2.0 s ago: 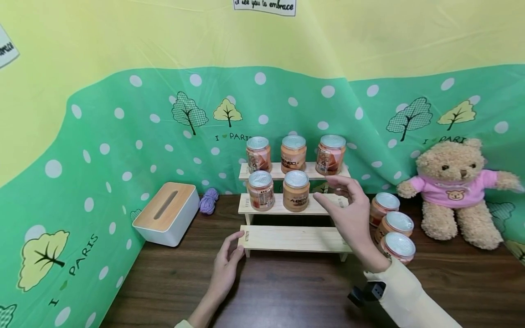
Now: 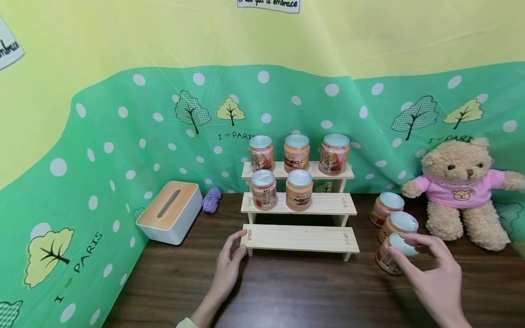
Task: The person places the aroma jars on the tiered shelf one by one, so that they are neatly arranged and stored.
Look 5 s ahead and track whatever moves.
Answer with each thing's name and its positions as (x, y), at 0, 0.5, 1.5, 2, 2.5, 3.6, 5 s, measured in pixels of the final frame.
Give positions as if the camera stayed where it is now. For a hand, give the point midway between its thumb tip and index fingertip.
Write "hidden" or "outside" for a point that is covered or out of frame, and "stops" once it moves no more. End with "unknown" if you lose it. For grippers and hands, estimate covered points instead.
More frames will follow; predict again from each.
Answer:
pink-labeled aroma jar: (396, 253) (396, 253) (396, 253) (396, 253) (398, 249) (373, 212) (339, 193)
right hand: (408, 246) (412, 247) (409, 248) (409, 247) (412, 243) (386, 207) (347, 187)

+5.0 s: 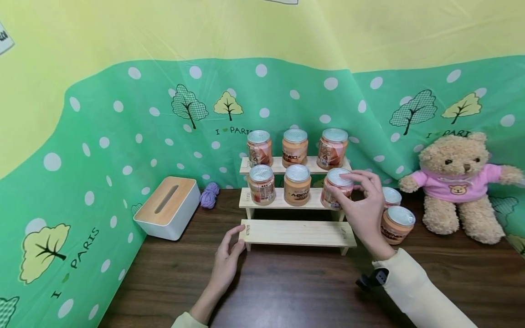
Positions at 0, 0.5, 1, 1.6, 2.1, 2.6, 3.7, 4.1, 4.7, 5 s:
orange aroma jar with black lettering: (396, 225) (396, 225) (396, 225) (396, 225) (396, 225) (394, 226) (389, 229) (390, 225) (382, 227) (365, 230)
right hand: (345, 182) (344, 181) (363, 184) (392, 204) (412, 217) (415, 222) (407, 223) (408, 221) (399, 223) (380, 226)

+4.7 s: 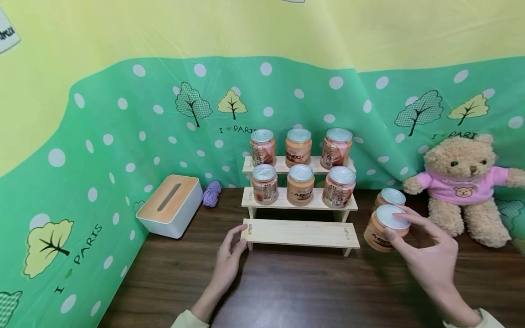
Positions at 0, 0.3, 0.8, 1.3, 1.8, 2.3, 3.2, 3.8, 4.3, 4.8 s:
orange aroma jar with black lettering: (386, 229) (369, 231) (338, 234) (314, 231) (297, 226) (289, 225) (281, 221) stops
right hand: (404, 225) (384, 227) (352, 232) (324, 230) (306, 224) (297, 222) (289, 218) (298, 216) (338, 206) (386, 197)

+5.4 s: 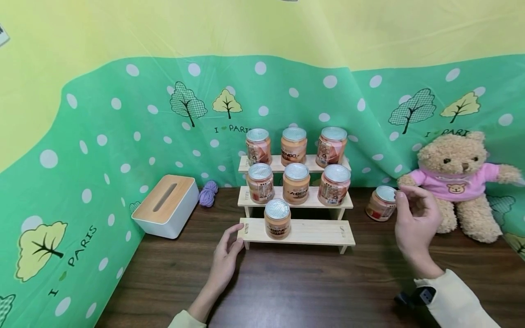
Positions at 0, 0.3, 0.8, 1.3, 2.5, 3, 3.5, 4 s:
peach aroma jar with red label: (381, 203) (381, 203) (382, 203) (382, 203) (382, 208) (379, 217) (355, 225) hidden
right hand: (411, 189) (412, 188) (400, 194) (393, 198) (397, 200) (396, 209) (371, 217) unknown

